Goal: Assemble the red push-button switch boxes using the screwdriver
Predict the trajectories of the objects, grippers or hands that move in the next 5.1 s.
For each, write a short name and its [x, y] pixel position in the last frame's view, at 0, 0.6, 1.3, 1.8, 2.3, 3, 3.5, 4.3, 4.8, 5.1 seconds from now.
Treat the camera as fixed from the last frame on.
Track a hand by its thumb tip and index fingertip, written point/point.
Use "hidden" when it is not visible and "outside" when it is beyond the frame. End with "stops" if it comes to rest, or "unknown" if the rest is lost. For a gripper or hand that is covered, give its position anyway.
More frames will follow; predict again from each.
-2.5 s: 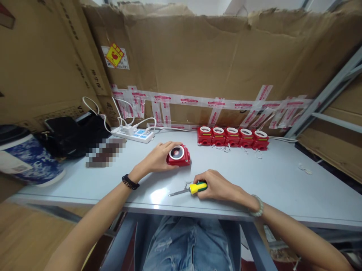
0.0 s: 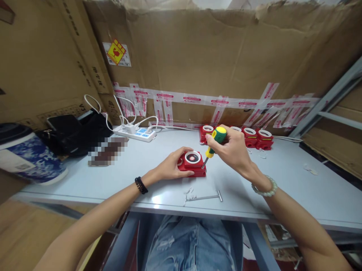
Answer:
red push-button switch box: [192, 163] [193, 164] [194, 164] [194, 164] [193, 164] [193, 164] [193, 165] [192, 174] stops
left hand: [194, 174]/[195, 152] [195, 172]/[197, 152] [195, 172]/[197, 153] [196, 172]/[196, 153] [196, 172]/[196, 153] [196, 172]/[197, 153] [196, 172]/[197, 153] [215, 148]/[214, 148] [211, 148]/[210, 148] [217, 148]/[208, 152]
right hand: [208, 137]/[218, 143] [204, 141]/[215, 146] [207, 140]/[218, 145] [198, 136]/[207, 140] [202, 135]/[204, 130] [201, 133]/[206, 136] [201, 137]/[211, 137] [209, 141]/[211, 137] [205, 138]/[210, 135] [208, 137]/[212, 136]

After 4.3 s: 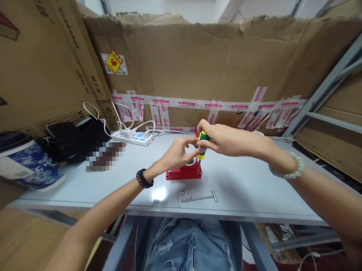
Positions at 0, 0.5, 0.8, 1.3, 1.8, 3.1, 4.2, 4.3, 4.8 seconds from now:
left hand: [206, 149]/[206, 149] [203, 150]/[202, 150] [209, 149]/[201, 153] [210, 152]/[205, 154] [209, 151]/[198, 147] [209, 154]/[202, 144] [207, 157]/[205, 151] [203, 151]/[202, 153] [208, 153]/[201, 153]

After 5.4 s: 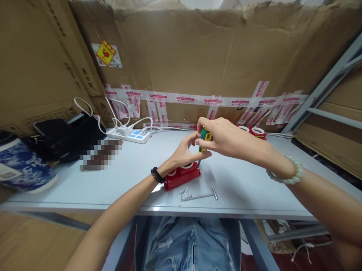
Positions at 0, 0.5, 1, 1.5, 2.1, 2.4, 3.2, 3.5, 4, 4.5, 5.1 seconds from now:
red push-button switch box: [182, 174] [182, 174] [182, 174] [182, 174] [185, 170] [186, 169] [186, 168] [188, 169] [186, 173] stops
green and yellow screwdriver: [203, 147] [205, 144] [210, 166] [212, 168] [210, 140] [205, 142] [206, 141] [198, 143] [201, 141] [201, 141] [204, 141]
left hand: [209, 152]/[205, 145] [202, 147]/[205, 146] [201, 154]/[206, 154] [204, 195]/[199, 186] [190, 179]/[195, 157] [191, 176]/[197, 158] [192, 177]/[196, 158] [197, 177]/[198, 156] [202, 142]/[207, 148] [204, 145]/[209, 144] [205, 147]/[205, 145]
right hand: [201, 140]/[203, 137] [203, 139]/[201, 133] [212, 159]/[211, 158] [212, 161]/[214, 159] [212, 133]/[212, 132] [206, 136]/[206, 135] [208, 133]/[210, 134] [194, 132]/[197, 129] [191, 133]/[201, 128] [200, 134]/[200, 130] [199, 134]/[206, 129]

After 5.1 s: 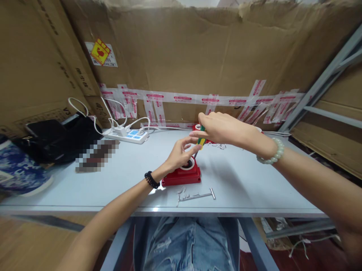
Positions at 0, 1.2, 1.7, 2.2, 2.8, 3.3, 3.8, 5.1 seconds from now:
left hand: [201, 146]/[202, 145] [202, 147]/[198, 141] [201, 147]/[196, 139] [202, 147]/[201, 139] [201, 145]/[202, 143] [202, 150]/[198, 139] [201, 147]/[197, 140] [201, 145]/[195, 138]
right hand: [195, 133]/[203, 128] [193, 136]/[197, 134] [194, 134]/[196, 131] [196, 137]/[197, 130] [194, 135]/[198, 131] [193, 135]/[196, 132] [192, 139]/[195, 133] [193, 134]/[196, 129]

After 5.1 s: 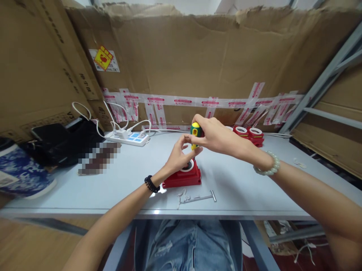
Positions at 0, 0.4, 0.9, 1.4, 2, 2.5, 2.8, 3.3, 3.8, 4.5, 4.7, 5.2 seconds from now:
red push-button switch box: [183, 175] [183, 175] [183, 175] [183, 175] [183, 172] [184, 164] [185, 164] [187, 168] [189, 168] [187, 171] stops
green and yellow screwdriver: [195, 142] [196, 141] [206, 144] [204, 168] [211, 154] [205, 148] [201, 149] [203, 152] [201, 154] stops
left hand: [201, 148]/[195, 141] [200, 147]/[197, 140] [191, 140]/[196, 136] [199, 191]/[195, 188] [177, 180]/[182, 158] [186, 162]/[183, 146] [188, 179]/[192, 150] [194, 180]/[192, 152] [200, 179]/[194, 154] [201, 160]/[201, 158] [203, 159]/[203, 158] [204, 162]/[200, 160]
right hand: [193, 137]/[196, 132] [193, 135]/[195, 131] [206, 131]/[205, 127] [203, 157]/[202, 152] [211, 142]/[213, 137] [205, 138]/[207, 135] [200, 141]/[202, 138] [201, 144]/[203, 141] [195, 144]/[201, 142] [194, 149]/[194, 143] [193, 143]/[204, 138] [191, 142]/[202, 143]

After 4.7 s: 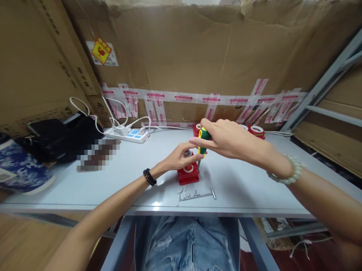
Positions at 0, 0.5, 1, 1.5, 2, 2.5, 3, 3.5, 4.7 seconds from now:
left hand: [204, 156]/[204, 156] [205, 159]/[201, 157] [202, 155]/[200, 149] [204, 160]/[200, 149] [204, 159]/[197, 153] [203, 155]/[200, 156] [201, 152]/[200, 154] [204, 158]/[198, 151] [204, 158]/[200, 149]
right hand: [194, 139]/[205, 135] [192, 139]/[203, 140] [193, 138]/[201, 138] [189, 140]/[195, 139] [194, 139]/[200, 140] [197, 141]/[197, 140] [196, 140]/[191, 134] [195, 138]/[190, 130] [196, 138]/[198, 134]

